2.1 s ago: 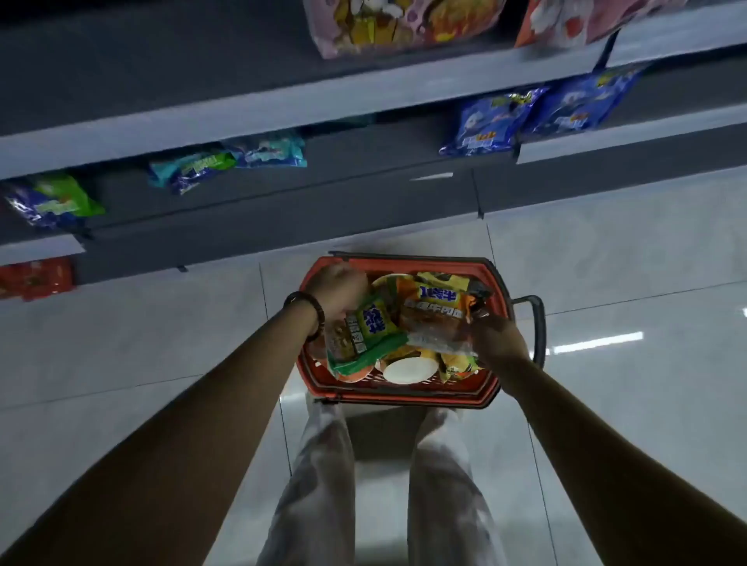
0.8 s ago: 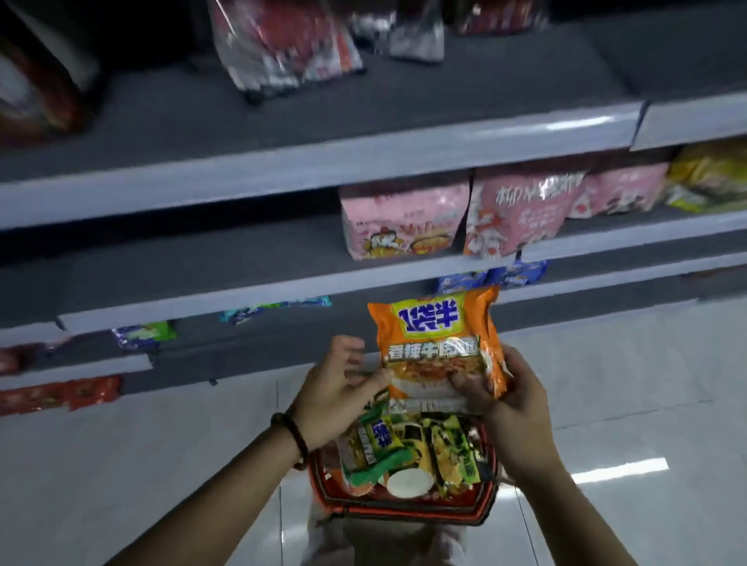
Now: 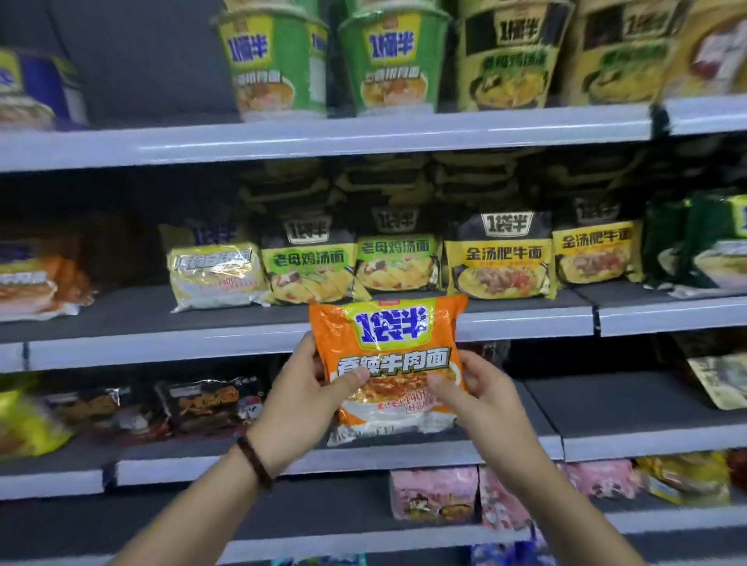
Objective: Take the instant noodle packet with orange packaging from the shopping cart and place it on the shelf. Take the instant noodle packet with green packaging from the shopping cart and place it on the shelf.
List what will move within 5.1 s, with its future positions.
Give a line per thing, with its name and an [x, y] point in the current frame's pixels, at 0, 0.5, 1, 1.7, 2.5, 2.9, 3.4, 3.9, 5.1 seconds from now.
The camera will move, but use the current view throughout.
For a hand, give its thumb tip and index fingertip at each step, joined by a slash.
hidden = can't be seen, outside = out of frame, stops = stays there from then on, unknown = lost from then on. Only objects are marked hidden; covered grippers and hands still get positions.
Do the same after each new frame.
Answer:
orange instant noodle packet: [391, 368] [302, 312] [114, 319] outside outside stops
green instant noodle packet: outside outside outside outside outside outside outside outside [343, 431]
left hand: [361, 369]/[351, 334] [280, 310]/[276, 283] [81, 324]/[81, 299] outside [167, 446]/[172, 431] outside outside outside [300, 417]/[329, 415]
right hand: [430, 379]/[428, 364] [350, 314]/[353, 313] [156, 325]/[163, 315] [40, 276]/[64, 260] [154, 404]/[154, 400] outside outside outside [380, 441]/[376, 447]

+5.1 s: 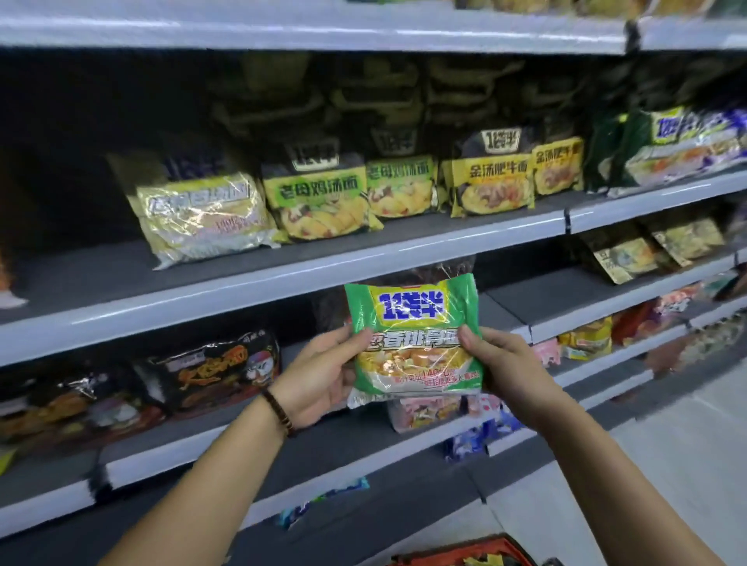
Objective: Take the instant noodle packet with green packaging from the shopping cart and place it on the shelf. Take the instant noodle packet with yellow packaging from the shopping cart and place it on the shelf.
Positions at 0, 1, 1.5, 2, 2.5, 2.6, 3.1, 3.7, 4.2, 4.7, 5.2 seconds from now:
green instant noodle packet: [413, 338] [177, 253] outside outside outside outside outside stops
pale yellow instant noodle packet: outside outside outside outside outside outside outside outside outside outside [437, 551]
left hand: [372, 335]/[386, 331] [75, 259]/[95, 243] outside outside outside outside [140, 453]/[145, 441] [379, 558]/outside outside outside [412, 551]/[422, 548]
right hand: [461, 333]/[442, 346] [224, 239]/[215, 246] outside outside outside outside [155, 444]/[146, 442] outside outside outside [453, 560]/outside

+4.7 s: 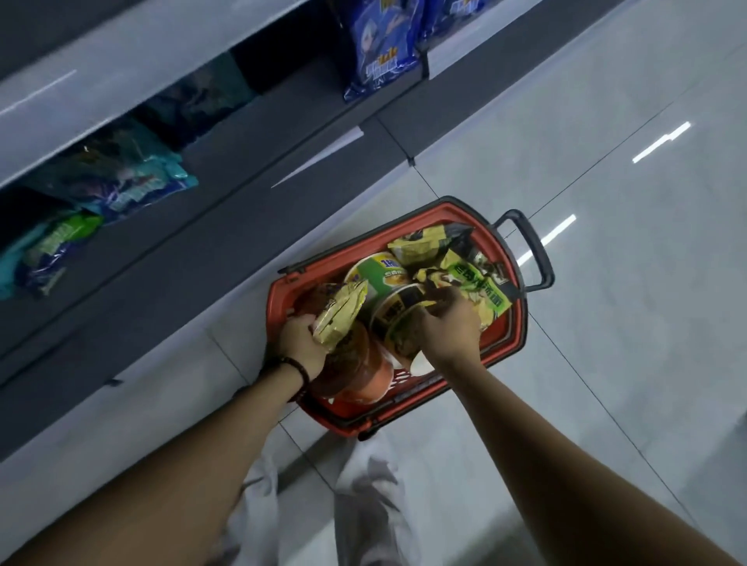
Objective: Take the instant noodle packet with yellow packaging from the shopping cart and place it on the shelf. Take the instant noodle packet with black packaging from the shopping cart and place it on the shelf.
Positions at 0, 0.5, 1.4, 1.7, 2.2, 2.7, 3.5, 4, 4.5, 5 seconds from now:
pale yellow instant noodle packet: [340, 313] [348, 285] hidden hidden hidden hidden hidden hidden hidden hidden
left hand: [316, 338]/[324, 334] [297, 298]/[320, 283] unknown
right hand: [420, 306]/[429, 288] [382, 289]/[378, 296] unknown

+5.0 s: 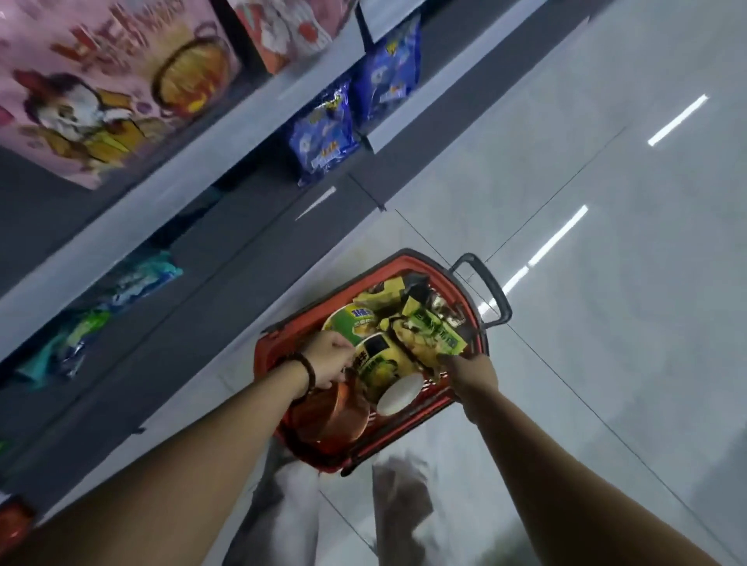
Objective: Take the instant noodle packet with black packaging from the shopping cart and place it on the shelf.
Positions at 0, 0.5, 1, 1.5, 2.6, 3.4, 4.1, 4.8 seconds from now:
black and yellow noodle packet with green label: [431, 334] [427, 332] [433, 331] [248, 17] hidden hidden hidden hidden
left hand: [350, 351]/[355, 356] [362, 347]/[364, 351] [368, 319]/[353, 315] unknown
right hand: [436, 359]/[442, 364] [432, 333]/[431, 346] [459, 359]/[456, 336] unknown

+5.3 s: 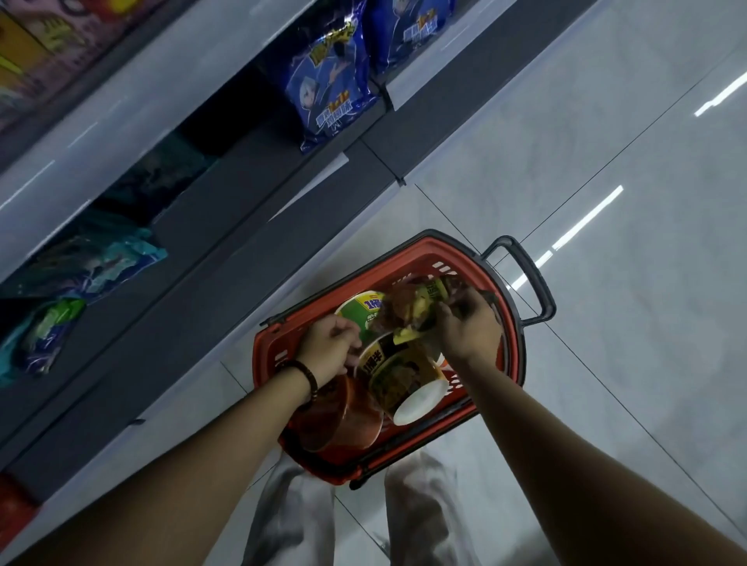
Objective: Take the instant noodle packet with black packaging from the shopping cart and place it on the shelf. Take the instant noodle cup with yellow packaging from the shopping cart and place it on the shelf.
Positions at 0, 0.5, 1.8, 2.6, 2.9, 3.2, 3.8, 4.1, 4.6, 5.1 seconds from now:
black and yellow noodle packet with green label: [423, 306] [400, 324] hidden hidden hidden hidden hidden hidden hidden hidden
yellow instant noodle cup with black band: [404, 379] [404, 379] [404, 379] [404, 379] [404, 379] [404, 379] [398, 372] [398, 370] [396, 320] hidden
left hand: [352, 327]/[359, 331] [307, 270]/[285, 276] unknown
right hand: [443, 300]/[444, 300] [463, 339]/[467, 342] unknown

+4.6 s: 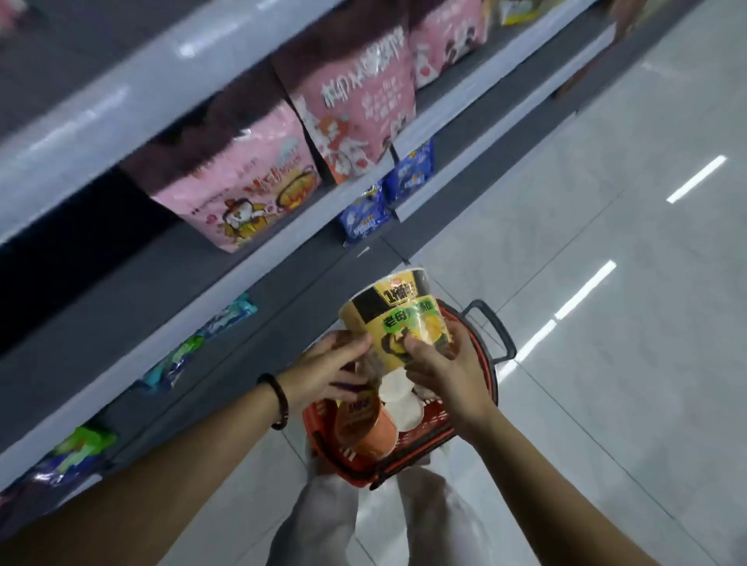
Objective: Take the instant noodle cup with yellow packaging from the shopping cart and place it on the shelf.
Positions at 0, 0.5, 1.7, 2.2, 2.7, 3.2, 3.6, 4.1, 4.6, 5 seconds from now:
yellow instant noodle cup with black band: [397, 319] outside hidden hidden hidden hidden hidden hidden hidden hidden
left hand: [377, 334]/[366, 333] [85, 41]/[166, 75] unknown
right hand: [403, 347]/[425, 325] [146, 109]/[305, 22] unknown

